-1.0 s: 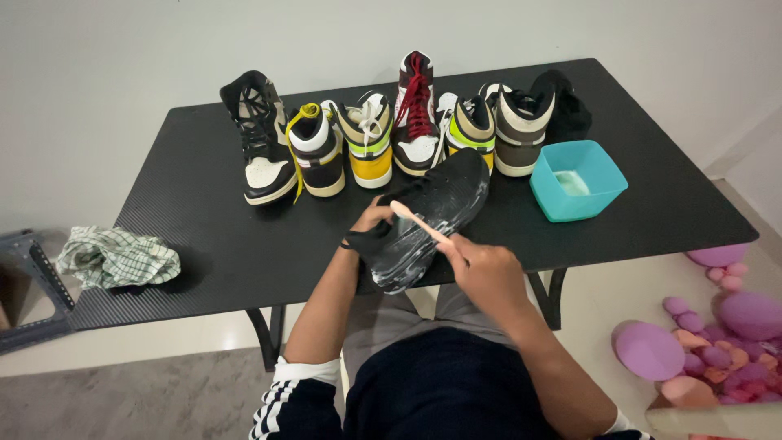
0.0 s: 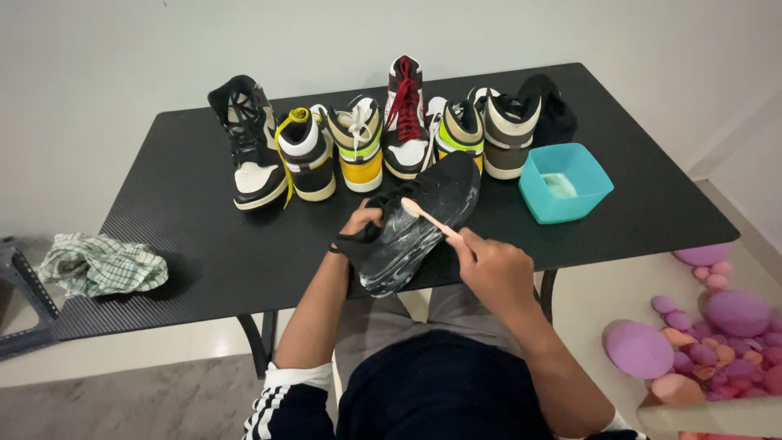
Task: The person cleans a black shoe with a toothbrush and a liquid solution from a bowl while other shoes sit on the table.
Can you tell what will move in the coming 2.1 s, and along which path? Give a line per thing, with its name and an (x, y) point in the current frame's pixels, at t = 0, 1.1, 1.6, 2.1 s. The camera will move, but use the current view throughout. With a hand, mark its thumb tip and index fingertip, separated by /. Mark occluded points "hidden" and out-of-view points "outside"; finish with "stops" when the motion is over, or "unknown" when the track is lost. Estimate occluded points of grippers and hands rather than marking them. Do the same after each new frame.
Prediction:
pink toothbrush: (436, 222) (467, 221) (446, 231) (428, 248)
right hand: (456, 249)/(466, 243) (490, 252)/(491, 241) (471, 261)/(474, 252) (457, 276)/(453, 274)

